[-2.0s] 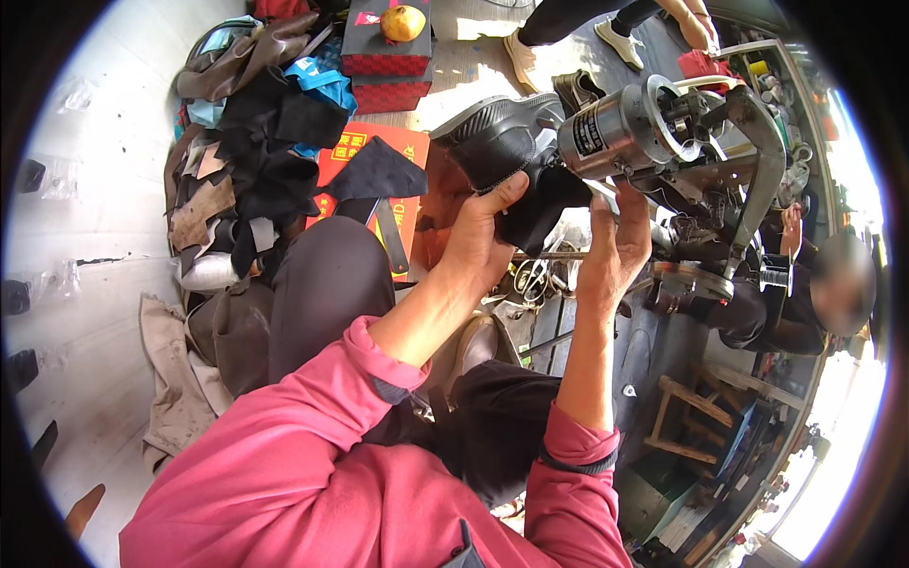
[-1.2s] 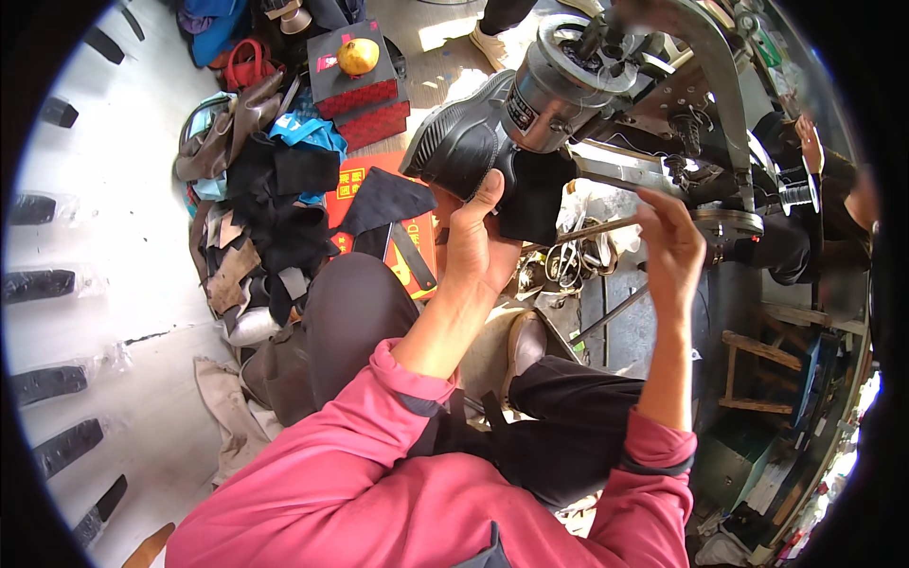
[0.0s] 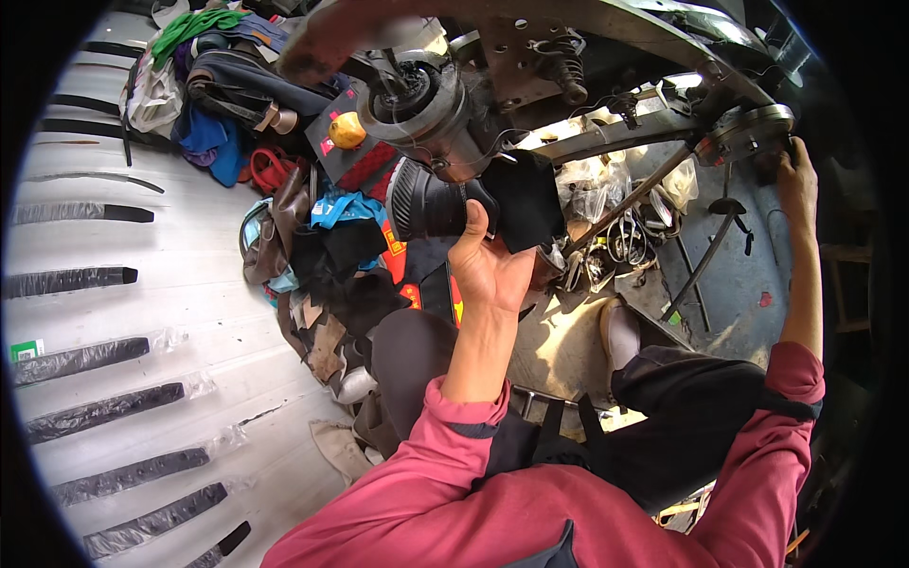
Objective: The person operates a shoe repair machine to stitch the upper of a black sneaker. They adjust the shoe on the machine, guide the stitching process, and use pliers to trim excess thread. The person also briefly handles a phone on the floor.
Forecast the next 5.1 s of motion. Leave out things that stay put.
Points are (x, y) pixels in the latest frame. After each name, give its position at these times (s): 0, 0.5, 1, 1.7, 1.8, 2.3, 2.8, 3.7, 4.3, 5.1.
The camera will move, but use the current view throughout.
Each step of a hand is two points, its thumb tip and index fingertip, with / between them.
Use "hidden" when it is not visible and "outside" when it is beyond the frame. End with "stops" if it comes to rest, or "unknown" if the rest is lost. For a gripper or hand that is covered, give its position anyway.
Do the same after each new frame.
black sneaker with fabric patch: (472, 199) (470, 201) (469, 192) (468, 191) (468, 191) (467, 186) stops
right hand: (783, 142)/(783, 133) (768, 129)/(764, 120) (699, 171)/(697, 176) (709, 165)/(703, 169) (753, 139)/(745, 138) (705, 174)/(706, 181) (770, 145)/(768, 142) (703, 173)/(702, 180) (710, 170)/(707, 177) (708, 167)/(708, 171)

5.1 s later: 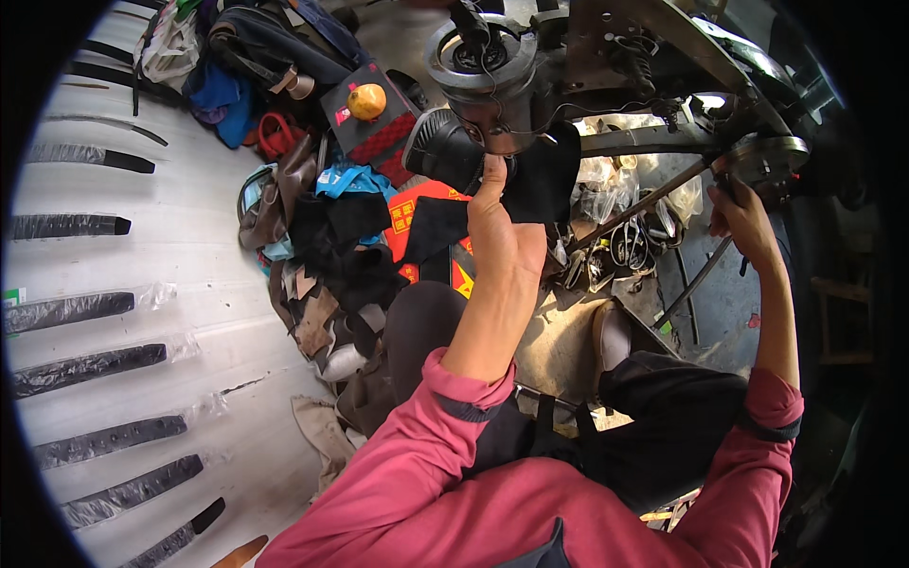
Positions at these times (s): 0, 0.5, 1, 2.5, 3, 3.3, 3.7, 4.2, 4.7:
left hand: (494, 147)/(505, 128) (493, 148)/(504, 129) (493, 145)/(506, 128) (487, 154)/(512, 150) (493, 157)/(507, 149) (497, 156)/(500, 142) stops
right hand: (719, 185)/(717, 188) (745, 185)/(744, 189) (794, 170)/(789, 165) (544, 198)/(539, 187) (547, 195)/(547, 186) (687, 195)/(691, 183) (712, 188)/(721, 192) (798, 173)/(801, 159) (782, 163)/(776, 160)

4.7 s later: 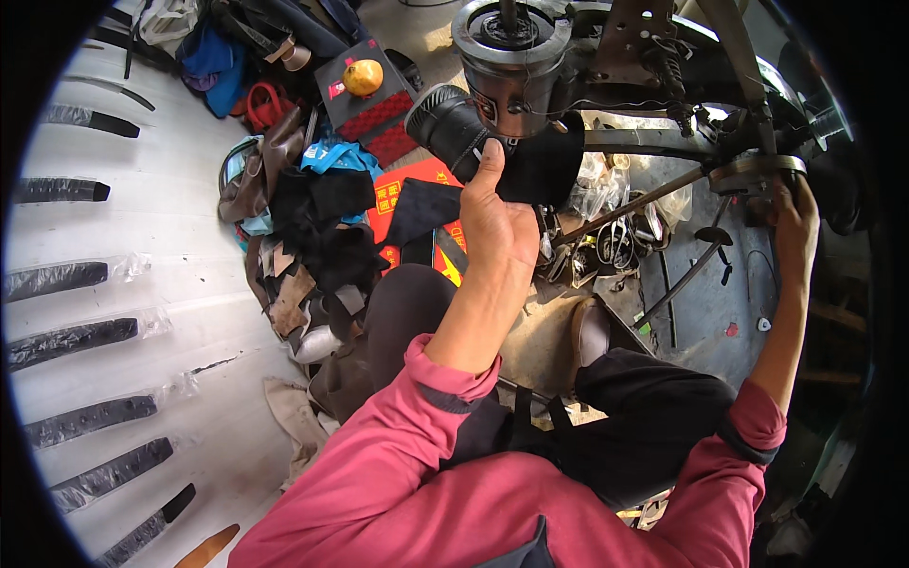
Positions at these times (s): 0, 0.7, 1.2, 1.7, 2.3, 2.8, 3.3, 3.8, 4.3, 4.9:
metal crank wheel with handle: (757, 173) (756, 174) (756, 175) (758, 178) (743, 168) (735, 165) stops
left hand: (490, 139)/(496, 123) (494, 137)/(497, 122) (492, 137)/(498, 124) (465, 154)/(508, 146) (440, 253)/(432, 245) (431, 242)/(408, 211) (429, 239)/(409, 210) (441, 245)/(417, 209) (441, 245)/(422, 208) (433, 265)/(408, 223)
right hand: (778, 181)/(772, 178) (787, 177)/(780, 175) (712, 198)/(716, 191) (705, 202)/(716, 205) (704, 185)/(709, 190) (705, 185)/(709, 194) (704, 181)/(711, 200) (708, 188)/(711, 196) (711, 189)/(715, 193) (704, 184)/(711, 201)

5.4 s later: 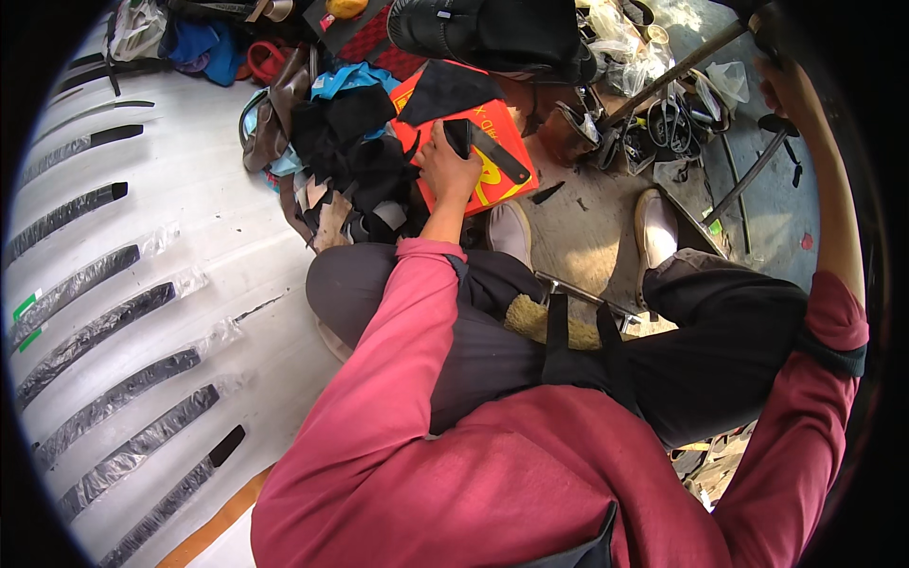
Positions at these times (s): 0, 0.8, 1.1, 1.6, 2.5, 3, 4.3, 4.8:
left hand: (473, 156)/(436, 122) (474, 148)/(433, 123) (474, 145)/(434, 121) (479, 142)/(437, 122) (477, 143)/(439, 123) (460, 175)/(439, 140) (453, 164)/(438, 150) (468, 184)/(434, 147)
right hand: (753, 53)/(766, 73) (758, 56)/(768, 72) (759, 53)/(771, 78) (771, 65)/(781, 91) (772, 68)/(777, 79) (765, 61)/(779, 86) (759, 55)/(770, 71) (758, 54)/(770, 72)

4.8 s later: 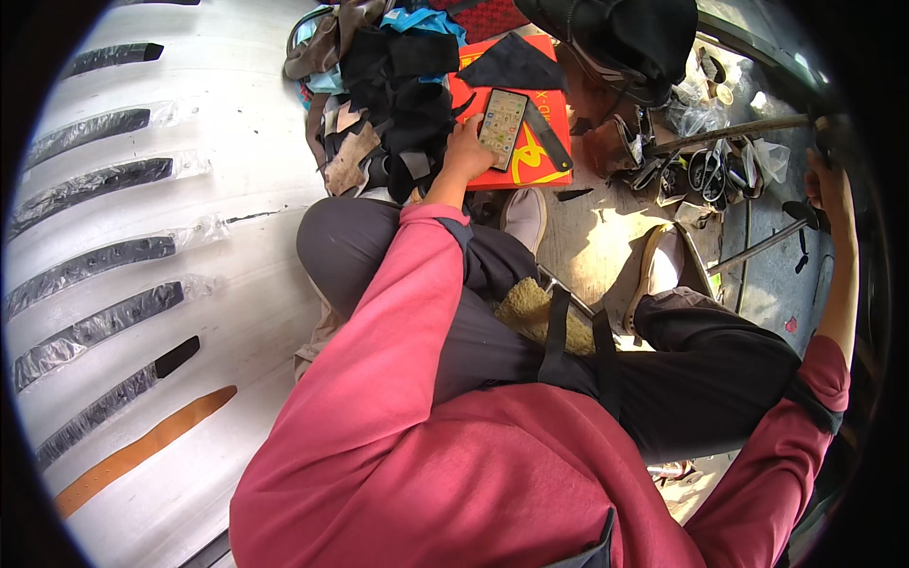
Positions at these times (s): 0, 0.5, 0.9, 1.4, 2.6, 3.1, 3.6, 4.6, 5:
metal crank wheel with handle: (835, 135) (836, 136) (839, 138) (844, 151) (845, 154) (840, 137) (835, 133) (839, 141) (839, 144)
left hand: (500, 160)/(479, 114) (517, 148)/(475, 114) (528, 127)/(480, 103) (524, 124)/(483, 102) (525, 125)/(485, 104) (510, 157)/(473, 122) (504, 170)/(467, 138) (521, 124)/(479, 100) (522, 124)/(484, 99)

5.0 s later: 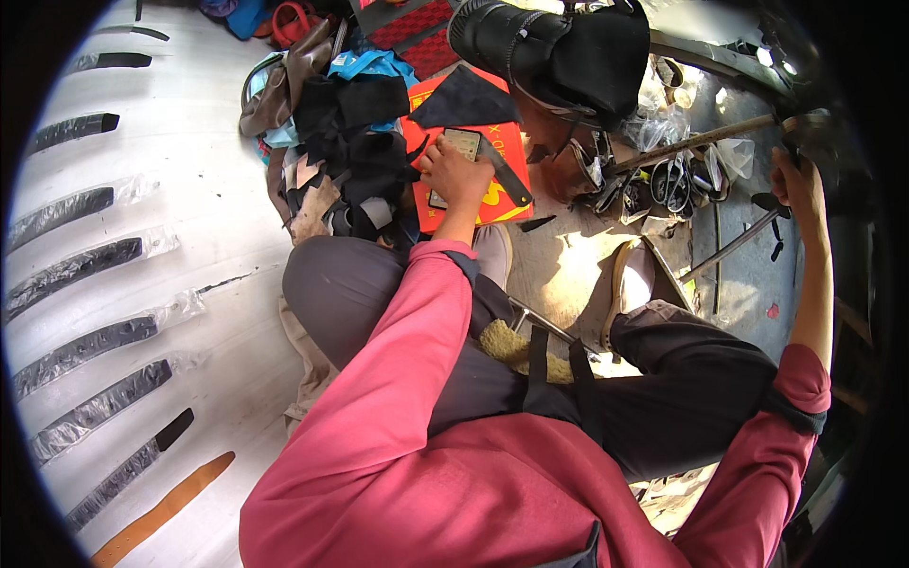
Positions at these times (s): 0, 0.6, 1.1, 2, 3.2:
metal crank wheel with handle: (807, 131) (806, 129) (795, 107) (815, 132) (830, 142)
left hand: (478, 160)/(439, 138) (469, 162)/(432, 138) (448, 157)/(408, 129) (462, 11)/outside (550, 45)/(511, 19)
right hand: (774, 145)/(779, 161) (760, 149)/(771, 135) (759, 142)/(754, 134) (768, 147)/(771, 151) (581, 64)/(582, 70)

